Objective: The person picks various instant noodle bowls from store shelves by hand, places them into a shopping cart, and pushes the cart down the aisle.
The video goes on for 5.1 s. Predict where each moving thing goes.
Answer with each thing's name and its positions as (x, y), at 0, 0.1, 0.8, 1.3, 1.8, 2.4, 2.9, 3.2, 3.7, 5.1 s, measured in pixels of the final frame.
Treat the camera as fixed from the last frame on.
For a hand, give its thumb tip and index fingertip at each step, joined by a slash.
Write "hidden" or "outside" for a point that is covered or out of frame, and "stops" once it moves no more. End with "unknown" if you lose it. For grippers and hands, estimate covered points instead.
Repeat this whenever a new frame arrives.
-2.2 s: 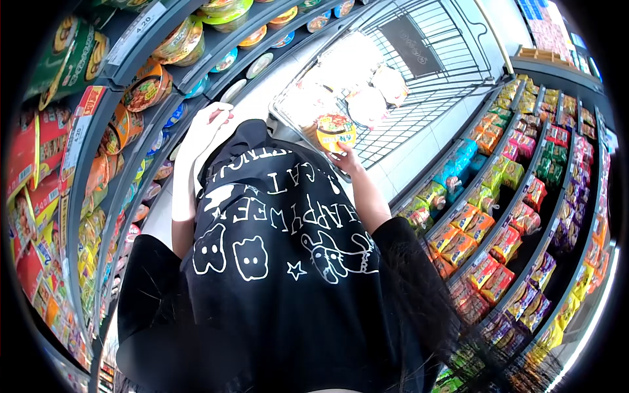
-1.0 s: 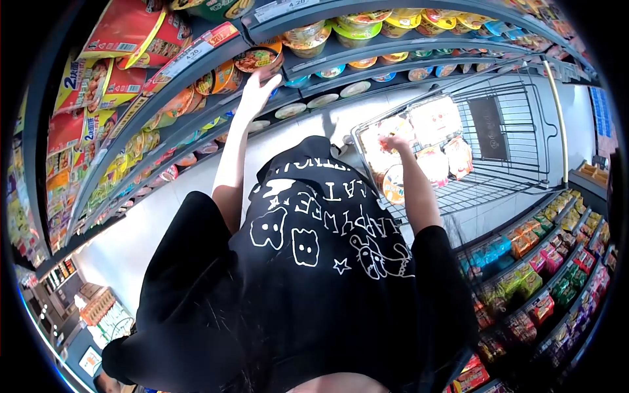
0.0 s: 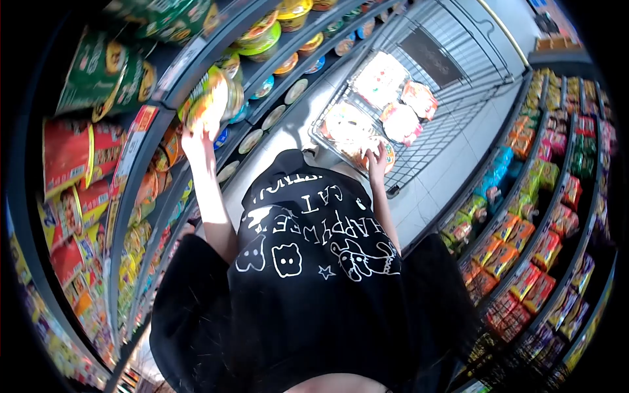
yellow-green noodle bowl with pictured lid: (209, 101) (231, 113) (409, 132) (405, 125) (406, 134) stops
noodle bowl with lime-green lid: (258, 34) (258, 34) (258, 34) (258, 34) (258, 34) (261, 30) (326, 75) (372, 147) (384, 89) (371, 95)
left hand: (199, 118)/(197, 111) (219, 133)/(217, 124) (356, 147)/(359, 128) (298, 143)/(297, 129) (246, 79)/(253, 83) (244, 30)/(249, 38) (309, 94)/(315, 107) (355, 147)/(352, 158) (373, 97)/(373, 102) (293, 24)/(297, 28)
right hand: (367, 149)/(381, 141) (367, 156)/(375, 147) (410, 145)/(409, 140) (408, 140)/(404, 138) (397, 150)/(397, 149) (384, 171)/(403, 159) (400, 167)/(405, 156) (401, 164)/(388, 151) (372, 169)/(377, 156) (373, 164)/(380, 149)

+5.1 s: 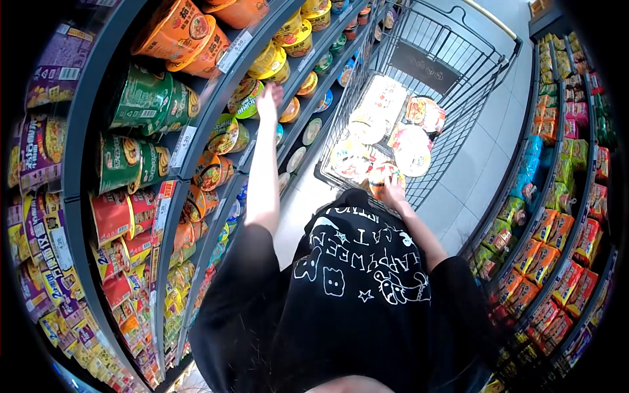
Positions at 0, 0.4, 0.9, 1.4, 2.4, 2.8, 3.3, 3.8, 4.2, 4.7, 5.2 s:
yellow noodle bowl: (266, 61) (271, 61) (318, 102) (398, 186) stops
large orange noodle tub: (169, 29) (169, 29) (169, 29) (169, 29) (167, 23) (238, 60) (351, 158) stops
dark green noodle tub: (141, 99) (141, 99) (141, 99) (141, 99) (141, 99) (141, 99) (141, 99) (141, 99) (137, 97) (233, 88) (397, 176)
left hand: (269, 84)/(275, 85) (252, 54)/(262, 55) (314, 125)/(320, 130) (373, 191)/(370, 201) (203, 23)/(127, 56) (296, 94)/(204, 85) (355, 183)/(339, 151) (252, 138)/(229, 127) (148, 85)/(102, 137) (273, 121)/(180, 119) (387, 205)/(383, 155)
right hand: (382, 193)/(386, 177) (383, 196)/(388, 177) (400, 181)/(412, 171) (406, 185)/(411, 178) (413, 177)/(424, 170) (420, 183)/(433, 174) (360, 153)/(368, 136) (362, 161)/(372, 137) (354, 169)/(361, 145) (370, 158)/(380, 132) (416, 172)/(402, 167)

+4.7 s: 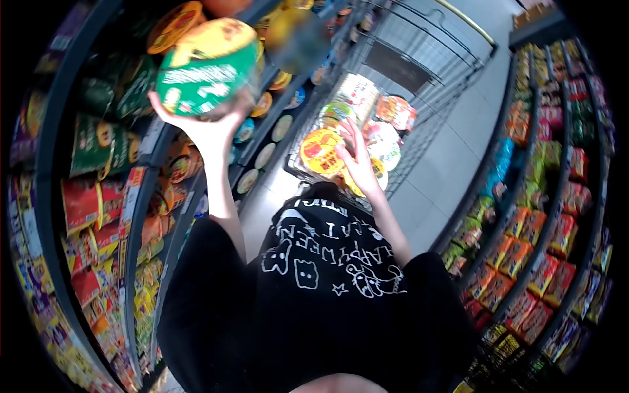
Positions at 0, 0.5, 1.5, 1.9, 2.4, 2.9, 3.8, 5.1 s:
dark green noodle tub: (209, 71) (367, 166) (390, 144) (393, 144) (394, 149) stops
dark green noodle tub: (94, 143) (94, 143) (94, 143) (94, 143) (90, 140) (106, 129) (346, 116) (342, 116)
left hand: (246, 101)/(156, 95) (356, 193)/(353, 143) (329, 157)/(319, 134) (121, 152)/(124, 144) (68, 160)/(77, 168) (82, 173)/(83, 164) (327, 113)/(330, 94) (310, 156)/(307, 149)
right hand: (340, 146)/(350, 122) (385, 163)/(372, 158) (398, 154)/(392, 153) (400, 155)/(408, 156) (399, 168)/(407, 164) (402, 181)/(405, 176) (354, 124)/(361, 120) (323, 164)/(325, 150)

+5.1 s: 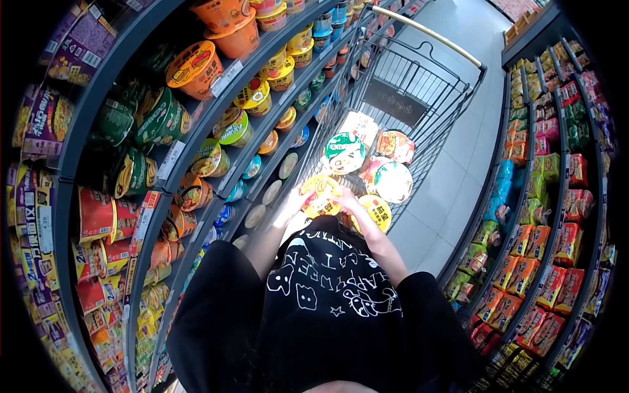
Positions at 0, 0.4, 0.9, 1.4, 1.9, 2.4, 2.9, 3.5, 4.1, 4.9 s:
yellow noodle bowl: (374, 213) (374, 213) (374, 213) (374, 213) (370, 212) (361, 206) (300, 169) (254, 88) stops
large orange noodle tub: (319, 196) (321, 186) (177, 51) (173, 46) (175, 52) stops
dark green noodle tub: (392, 182) (392, 182) (392, 182) (392, 182) (392, 182) (392, 182) (392, 182) (392, 182) (391, 183) (350, 213)
left hand: (314, 191)/(311, 184) (320, 218)/(298, 167) (196, 72)/(149, 59) (191, 58)/(147, 58) (347, 193)/(345, 188) (349, 212)/(348, 204) (283, 177)/(291, 170) (237, 84)/(241, 86) (248, 113)/(245, 110) (333, 231)/(327, 192)
right hand: (327, 197)/(328, 184) (335, 180)/(329, 168) (200, 81)/(206, 33) (215, 83)/(221, 42) (378, 214)/(397, 200) (365, 214)/(374, 207) (335, 190)/(337, 177) (349, 201)/(347, 202) (396, 196)/(397, 202) (372, 224)/(369, 207)

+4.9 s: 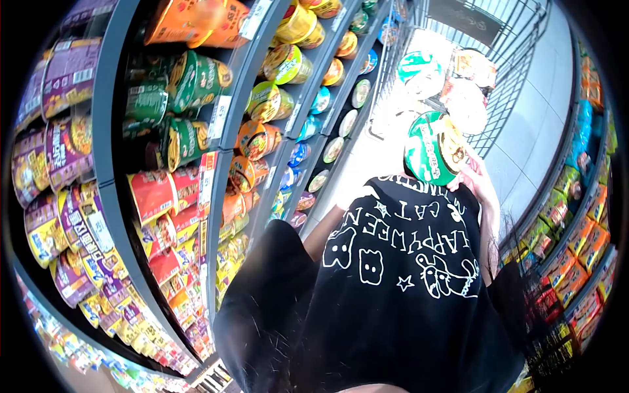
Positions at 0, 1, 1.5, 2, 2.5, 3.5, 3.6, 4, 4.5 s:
dark green noodle tub: (435, 148) (166, 84) stops
dark green noodle tub: (421, 72) (421, 72) (420, 74) (427, 85) (390, 118) (165, 162) (162, 155) (158, 148) (157, 146)
left hand: (417, 172)/(406, 124) (161, 80)/(130, 116) (212, 115)/(180, 137) (362, 133)/(341, 109) (407, 158)/(357, 102) (175, 165)/(154, 193) (170, 162)/(150, 187) (165, 154)/(147, 178) (150, 153)/(140, 177)
right hand: (460, 163)/(456, 140) (462, 138)/(451, 121) (426, 91)/(440, 85) (437, 99)/(438, 88) (428, 134)/(428, 103) (179, 178)/(145, 124) (175, 177)/(143, 124) (159, 169)/(150, 121) (166, 160)/(155, 124)

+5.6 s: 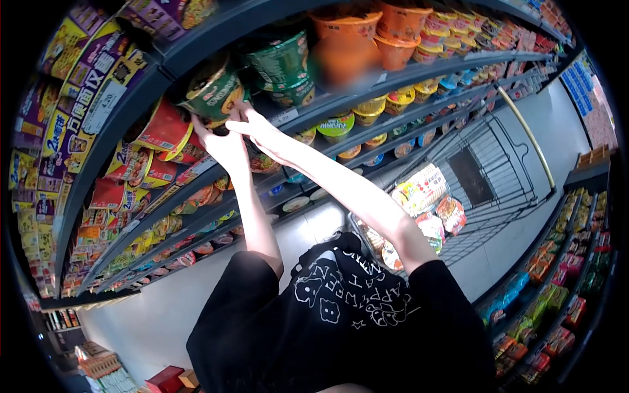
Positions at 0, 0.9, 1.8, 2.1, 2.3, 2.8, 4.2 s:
small orange noodle bowl with printed lid: hidden (398, 251) (395, 238) (324, 188) (274, 172) (265, 162) (269, 158)
left hand: (234, 112)/(195, 114) (278, 138)/(243, 133) (375, 230)/(378, 219) (302, 189)/(314, 183) (257, 181)/(265, 176) (240, 156)/(247, 158) (327, 215)/(331, 201)
right hand: (228, 125)/(240, 101) (401, 257)/(406, 259) (414, 243)/(415, 232) (344, 204)/(351, 184) (288, 193)/(297, 159) (260, 154)/(264, 148) (380, 226)/(382, 226)

